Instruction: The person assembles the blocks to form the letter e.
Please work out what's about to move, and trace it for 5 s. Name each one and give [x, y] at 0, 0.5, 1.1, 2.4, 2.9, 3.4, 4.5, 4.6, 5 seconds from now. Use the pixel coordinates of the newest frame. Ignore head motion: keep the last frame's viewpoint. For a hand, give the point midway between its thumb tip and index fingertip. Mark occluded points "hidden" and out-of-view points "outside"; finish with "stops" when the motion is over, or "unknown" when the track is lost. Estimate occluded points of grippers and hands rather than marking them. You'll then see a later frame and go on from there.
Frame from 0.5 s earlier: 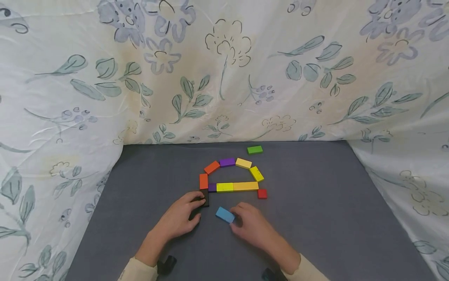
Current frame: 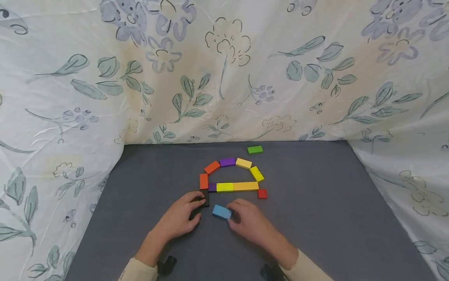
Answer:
left hand: [205, 209] [204, 208] [204, 209] [204, 209] [205, 207] [205, 210] [211, 218] [212, 221] [212, 224]
right hand: [228, 217] [224, 217] [222, 218] [221, 218] [220, 217] [221, 220] [225, 213] [228, 210] [243, 203]

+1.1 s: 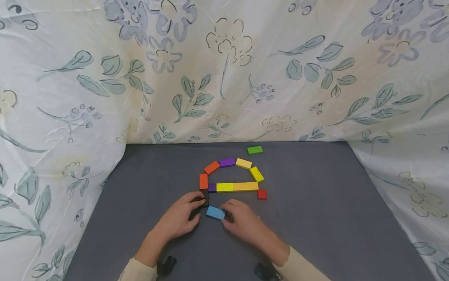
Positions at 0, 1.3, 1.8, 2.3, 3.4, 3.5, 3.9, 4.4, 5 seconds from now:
left hand: [204, 209] [204, 209] [204, 207] [205, 210] [211, 218] [212, 221] [212, 224] stops
right hand: [222, 218] [221, 218] [220, 217] [221, 220] [225, 213] [228, 210] [243, 203] [258, 202] [262, 207]

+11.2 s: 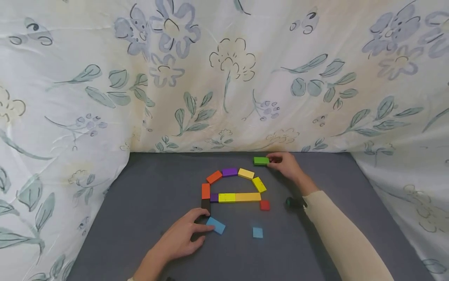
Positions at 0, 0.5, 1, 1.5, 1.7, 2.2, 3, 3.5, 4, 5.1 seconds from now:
green rectangular block: [262, 162] [263, 160] [266, 165] [267, 167] [267, 169] [264, 175] [262, 186] [262, 187] [260, 193] [255, 200]
right hand: [269, 161] [271, 161] [274, 166] [275, 169] [275, 170] [274, 176] [271, 187] [272, 189] [269, 195] [264, 203]

